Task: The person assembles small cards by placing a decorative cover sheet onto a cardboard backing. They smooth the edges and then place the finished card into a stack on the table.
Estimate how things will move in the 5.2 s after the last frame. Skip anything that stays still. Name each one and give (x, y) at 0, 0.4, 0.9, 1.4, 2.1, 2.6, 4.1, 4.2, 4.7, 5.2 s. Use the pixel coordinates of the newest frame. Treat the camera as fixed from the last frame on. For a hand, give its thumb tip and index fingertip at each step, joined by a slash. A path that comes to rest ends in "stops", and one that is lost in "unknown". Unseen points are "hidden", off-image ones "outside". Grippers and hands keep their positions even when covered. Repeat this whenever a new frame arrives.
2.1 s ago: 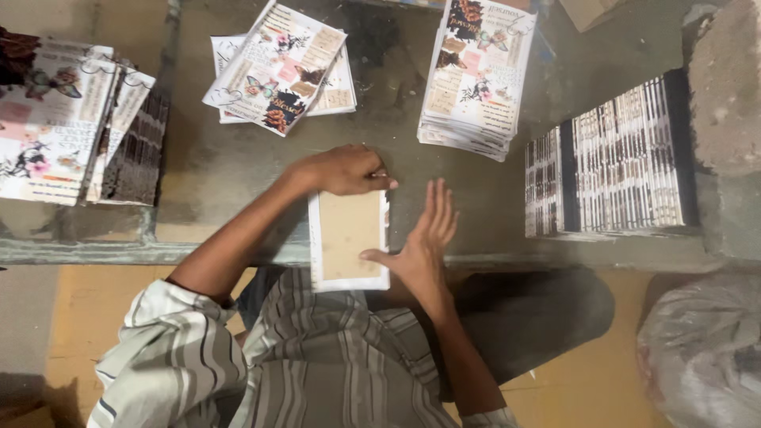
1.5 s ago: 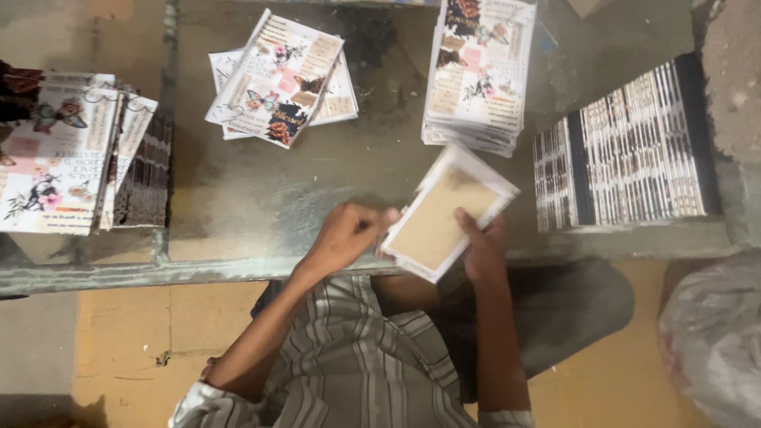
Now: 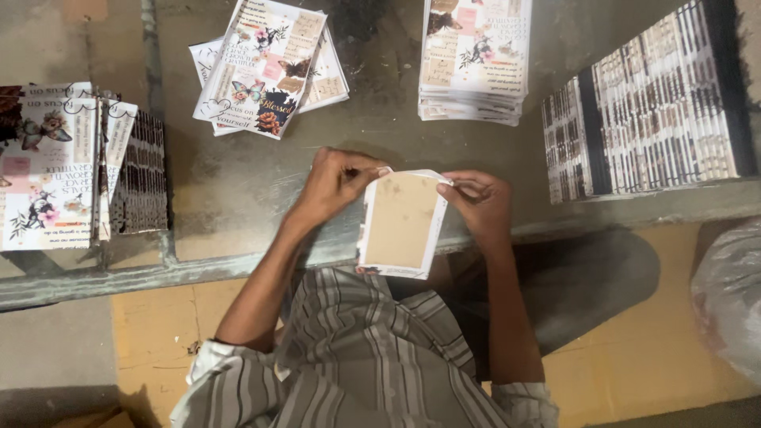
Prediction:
cardboard card with floral cover: (402, 224) (386, 229) (382, 225) (380, 229) (378, 229) (366, 232) (365, 235) stops
left hand: (379, 172)/(383, 166) (381, 209)/(398, 164) (384, 104)/(400, 109) (433, 159)/(438, 143) (360, 215)/(342, 177) (338, 194)/(340, 174) (338, 199)/(351, 202) (342, 199)/(350, 208) (341, 199)/(351, 193) (333, 199)/(336, 197)
right hand: (438, 188)/(444, 174) (417, 193)/(434, 183) (400, 222)/(405, 182) (397, 222)/(424, 185) (403, 249)/(454, 204) (387, 229)/(389, 207) stops

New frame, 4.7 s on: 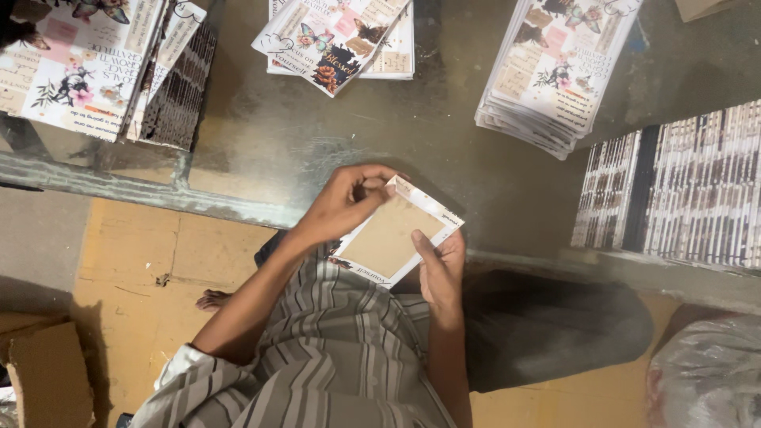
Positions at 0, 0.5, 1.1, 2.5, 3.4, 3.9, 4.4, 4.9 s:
cardboard card with floral cover: (397, 232) (398, 235) (398, 235) (406, 218) (393, 220) (249, 37) (110, 30) (102, 20)
left hand: (393, 190)/(402, 187) (382, 187)/(384, 186) (388, 200)/(393, 179) (466, 167)/(478, 153) (432, 170)/(412, 157) (92, 70)/(99, 76) (169, 97)/(115, 61) (338, 95)/(350, 65)
right hand: (418, 233)/(427, 212) (416, 236)/(426, 213) (415, 231)/(428, 204) (427, 210)/(488, 176) (391, 250)/(470, 187) (439, 223)/(511, 203) (437, 226)/(490, 200) (449, 222)/(492, 199)

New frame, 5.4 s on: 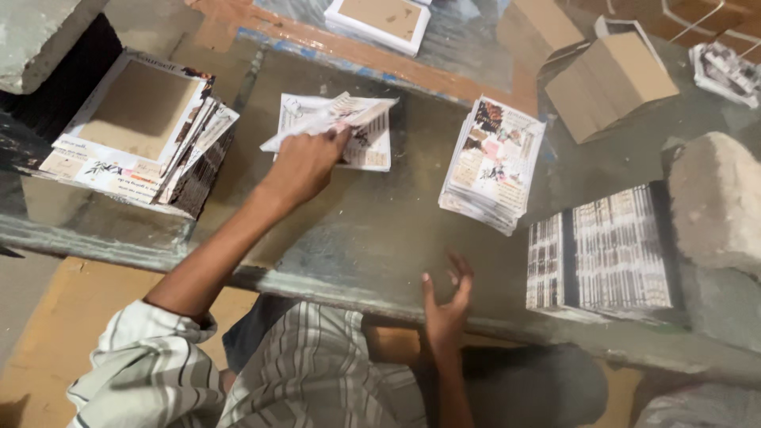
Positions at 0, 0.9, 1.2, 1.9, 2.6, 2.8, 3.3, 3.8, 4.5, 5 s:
cardboard card with floral cover: (331, 122) (380, 273) (389, 253) (394, 251) (392, 248) (392, 248) (392, 248) (394, 249) (382, 254) (381, 253)
left hand: (323, 155)/(345, 127) (356, 246)/(386, 239) (377, 222)/(392, 210) (375, 236)/(389, 223) (374, 236)/(387, 226) (372, 238)/(388, 226) (393, 244)/(411, 209) (389, 246)/(408, 211) (356, 241)/(329, 197) (363, 251)/(360, 216)
right hand: (428, 275)/(455, 254) (409, 261)/(414, 245) (421, 239)/(421, 221) (408, 247)/(401, 223) (413, 254)/(454, 226) (416, 256)/(456, 219) (407, 258)/(420, 226) (401, 255)/(415, 221) (399, 261)/(443, 228) (397, 262)/(443, 230)

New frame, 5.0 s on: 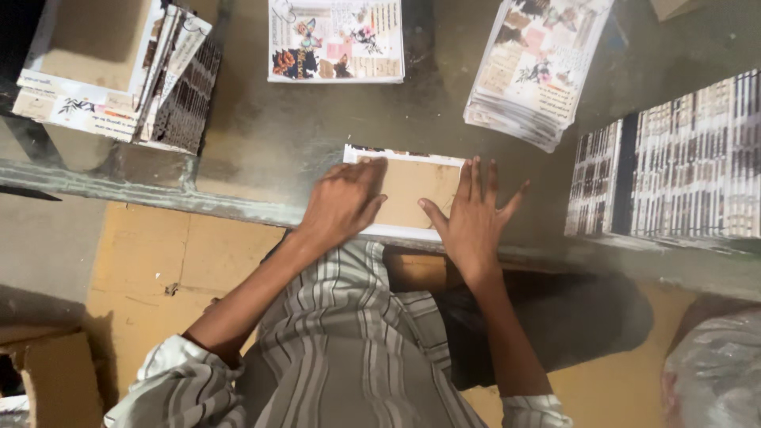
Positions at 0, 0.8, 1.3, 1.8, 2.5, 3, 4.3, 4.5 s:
cardboard card with floral cover: (402, 194) (426, 188) (413, 224) (429, 198) (427, 196) (429, 196) (452, 189) (437, 204)
left hand: (381, 194)/(376, 154) (383, 163)/(398, 121) (388, 205)/(427, 200) (405, 176)/(422, 153) (394, 189)/(416, 172) (399, 194)/(415, 175) (405, 202)/(379, 212) (421, 140)/(434, 158)
right hand: (421, 202)/(474, 163) (451, 219)/(442, 205) (452, 234)/(462, 210) (472, 189)/(468, 171) (425, 204)/(438, 169) (425, 213)/(465, 165) (464, 220)/(516, 199) (460, 224)/(455, 212)

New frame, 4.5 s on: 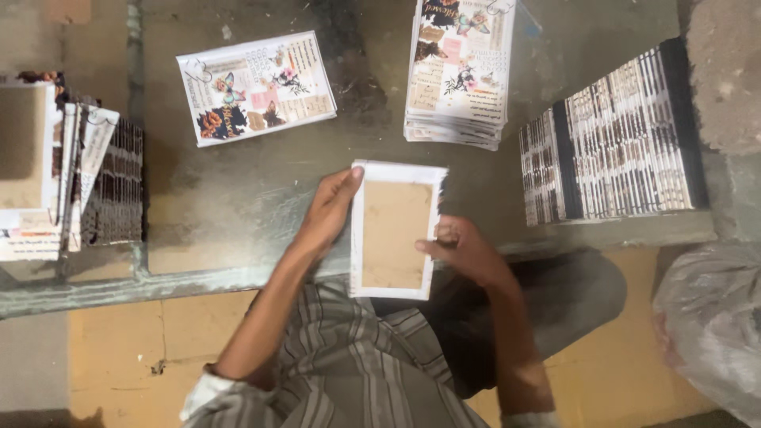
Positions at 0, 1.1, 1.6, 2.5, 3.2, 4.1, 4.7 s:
cardboard card with floral cover: (396, 231) (393, 227) (396, 229) (377, 243) (371, 246) (372, 241) (380, 232)
left hand: (361, 177)/(381, 189) (360, 160)/(376, 182) (369, 162)/(376, 186) (366, 199)/(378, 151) (366, 192)/(379, 167) (467, 180)/(492, 160) (411, 189)/(394, 190)
right hand: (424, 242)/(418, 231) (447, 177)/(427, 188) (442, 180)/(428, 184) (411, 204)/(412, 197) (387, 232)/(385, 197) (389, 225)/(464, 201) (390, 262)/(446, 187)

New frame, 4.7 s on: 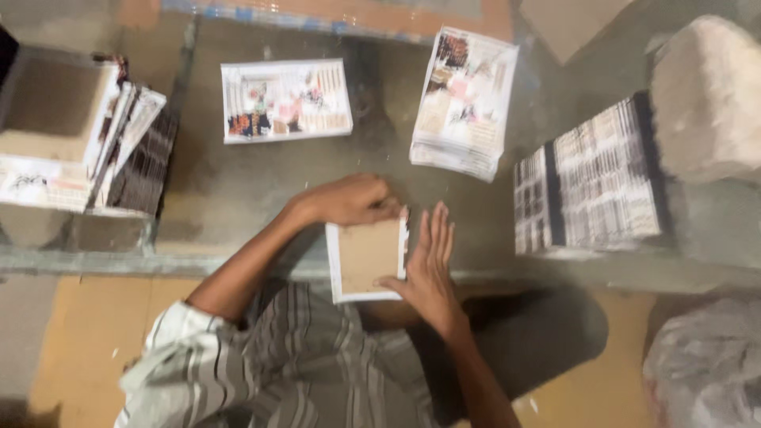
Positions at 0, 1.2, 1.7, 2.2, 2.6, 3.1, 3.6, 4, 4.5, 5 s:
cardboard card with floral cover: (369, 247) (395, 262) (386, 267) (395, 263) (374, 255) (365, 190) (359, 290) (358, 278) stops
left hand: (401, 209)/(386, 211) (370, 210)/(383, 234) (370, 208)/(377, 232) (380, 217)/(389, 226) (367, 210)/(366, 210) (351, 146)/(355, 131) (346, 261)/(352, 244) (348, 257)/(357, 246) (401, 217)/(406, 199) (441, 198)/(458, 187)
right hand: (375, 280)/(433, 212) (445, 232)/(425, 235) (434, 240)/(423, 241) (432, 235)/(421, 238) (418, 240)/(425, 220) (418, 156)/(423, 157) (375, 278)/(381, 229) (373, 270)/(372, 240) (372, 270)/(378, 250) (370, 268)/(446, 233)

